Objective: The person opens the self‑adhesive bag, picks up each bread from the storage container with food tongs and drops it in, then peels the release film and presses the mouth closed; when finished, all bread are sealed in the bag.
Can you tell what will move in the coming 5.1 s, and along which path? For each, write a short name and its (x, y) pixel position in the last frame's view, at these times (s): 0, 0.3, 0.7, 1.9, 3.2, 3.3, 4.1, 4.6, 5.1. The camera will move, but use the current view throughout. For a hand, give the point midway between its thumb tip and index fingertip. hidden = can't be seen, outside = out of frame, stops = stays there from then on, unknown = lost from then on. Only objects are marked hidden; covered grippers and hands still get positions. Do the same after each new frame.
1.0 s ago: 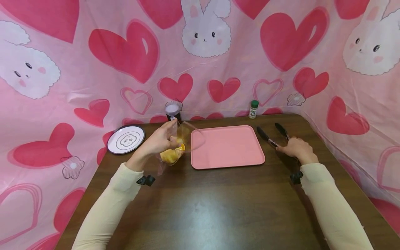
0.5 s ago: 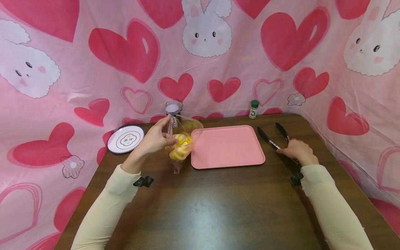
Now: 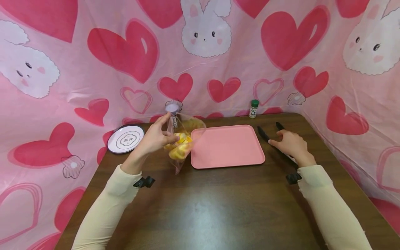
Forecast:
clear plastic bag of bread: (183, 142) (184, 141) (184, 142) (187, 147) (204, 145) (206, 145) (213, 146) (215, 146) (213, 143)
left hand: (174, 125) (175, 123) (176, 122) (184, 125) (179, 122) (178, 123) (184, 127) (186, 132) (184, 131)
right hand: (274, 138) (251, 140) (224, 148) (187, 142) (211, 124) (211, 124) (223, 119) (229, 116) (235, 113)

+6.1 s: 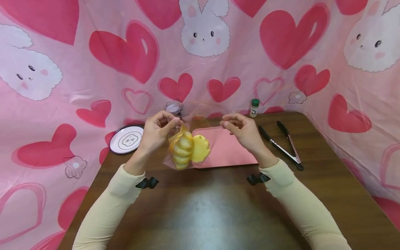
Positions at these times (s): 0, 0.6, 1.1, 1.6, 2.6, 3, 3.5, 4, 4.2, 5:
clear plastic bag of bread: (194, 142) (206, 140) (206, 139) (204, 146) (195, 157) (190, 161) (193, 162) (193, 164) stops
left hand: (177, 121) (178, 122) (177, 117) (183, 117) (186, 121) (190, 124) (192, 127) stops
right hand: (224, 121) (234, 111) (237, 112) (235, 116) (209, 127) (193, 128) stops

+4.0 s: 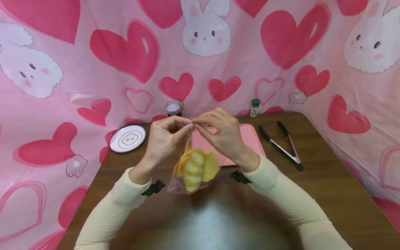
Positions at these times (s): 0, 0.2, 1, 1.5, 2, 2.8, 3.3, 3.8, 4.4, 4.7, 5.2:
left hand: (192, 126) (193, 126) (194, 128) (193, 126) (194, 129) (196, 129) (195, 127) (194, 128) (197, 131) stops

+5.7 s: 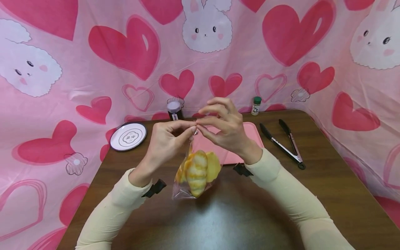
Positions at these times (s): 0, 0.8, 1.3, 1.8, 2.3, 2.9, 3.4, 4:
clear plastic bag of bread: (198, 166) (198, 164) (196, 165) (198, 165) (196, 164) (194, 163) (192, 155) (187, 150)
thin clear release film strip: hidden hidden hidden hidden hidden (197, 121) (207, 112) (223, 105)
left hand: (197, 128) (197, 128) (197, 129) (196, 127) (196, 128) (192, 125) (184, 120) (170, 117)
right hand: (196, 124) (200, 124) (199, 122) (199, 122) (198, 121) (202, 115) (217, 106) (242, 97)

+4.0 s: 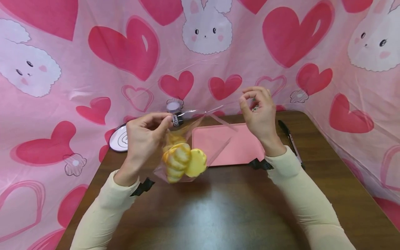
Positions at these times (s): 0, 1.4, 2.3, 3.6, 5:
clear plastic bag of bread: (188, 151) (183, 148) (173, 154) stops
thin clear release film strip: (224, 106) (268, 103) (276, 130) (285, 149) (291, 151)
left hand: (171, 118) (156, 115) stops
right hand: (243, 98) (287, 95) (290, 118) (296, 135) (312, 135)

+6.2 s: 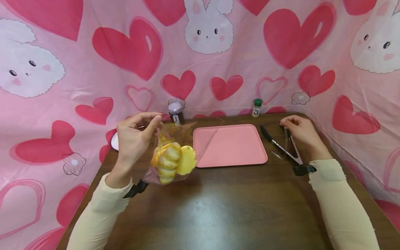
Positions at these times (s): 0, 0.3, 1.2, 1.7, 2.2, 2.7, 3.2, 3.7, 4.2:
clear plastic bag of bread: (177, 153) (179, 154) (176, 146) (178, 146) (190, 143) (205, 138) (225, 139) (221, 137) (211, 134)
left hand: (159, 117) (161, 117) (161, 110) (164, 111) (163, 111) (168, 113) (178, 123) (183, 130) (174, 117)
right hand: (285, 121) (283, 118) (251, 122) (220, 134) (224, 125) (232, 114) (234, 111) (237, 104) (241, 104)

